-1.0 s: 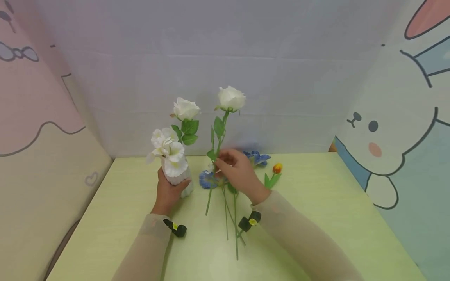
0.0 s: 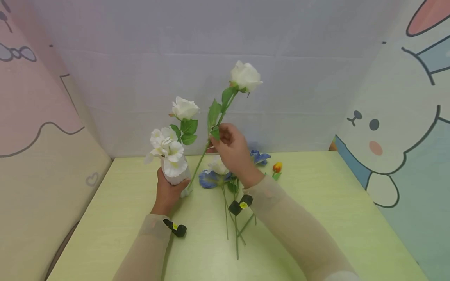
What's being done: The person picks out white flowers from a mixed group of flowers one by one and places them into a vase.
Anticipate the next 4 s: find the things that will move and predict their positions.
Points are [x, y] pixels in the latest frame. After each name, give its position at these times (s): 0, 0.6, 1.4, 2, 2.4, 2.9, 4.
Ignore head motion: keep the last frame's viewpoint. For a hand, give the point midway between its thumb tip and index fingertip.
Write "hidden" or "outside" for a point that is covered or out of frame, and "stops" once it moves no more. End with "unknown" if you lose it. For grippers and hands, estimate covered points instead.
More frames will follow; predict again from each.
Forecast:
white rose with leafy stem: [224, 111] [233, 105] [231, 97] [215, 105] [206, 115] [200, 122] [190, 127]
right hand: [209, 134] [218, 122] [212, 112] [197, 124] [189, 133] [184, 141] [179, 146]

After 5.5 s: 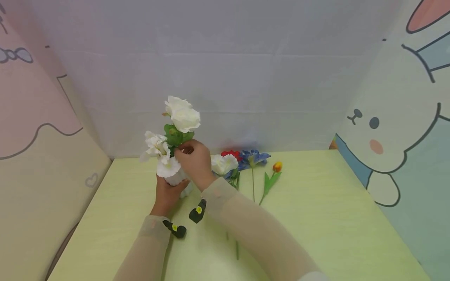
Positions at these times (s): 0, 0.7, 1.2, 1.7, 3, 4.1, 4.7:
right hand: [176, 150] [175, 148] [182, 149] [207, 153] [221, 186] [222, 193] [220, 191]

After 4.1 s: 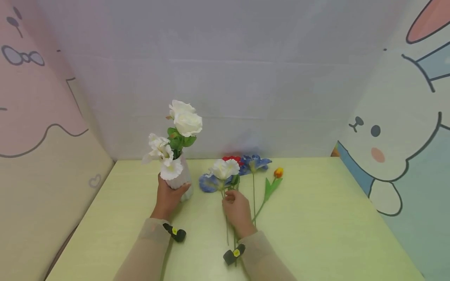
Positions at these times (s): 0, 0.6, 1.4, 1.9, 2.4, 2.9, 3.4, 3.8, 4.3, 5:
white iris with thin stem: [224, 176] [223, 176] [223, 172] [225, 165] [220, 154] [218, 144] [220, 130] [223, 124] [227, 121] [228, 117]
right hand: [223, 197] [221, 195] [216, 194] [214, 191] [210, 178] [206, 166] [206, 153] [205, 145] [205, 135] [203, 131]

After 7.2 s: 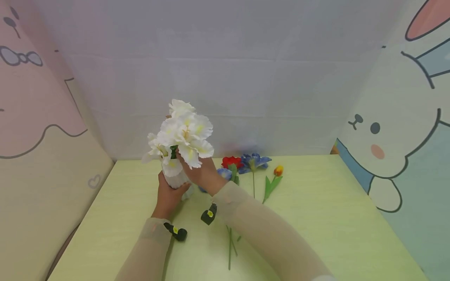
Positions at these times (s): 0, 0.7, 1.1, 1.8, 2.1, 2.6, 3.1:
white iris with thin stem: [188, 140] [187, 141] [183, 144] [176, 151] [175, 152] [175, 149] [174, 153]
right hand: [175, 155] [182, 146] [180, 148] [179, 153] [180, 153] [178, 152] [184, 158]

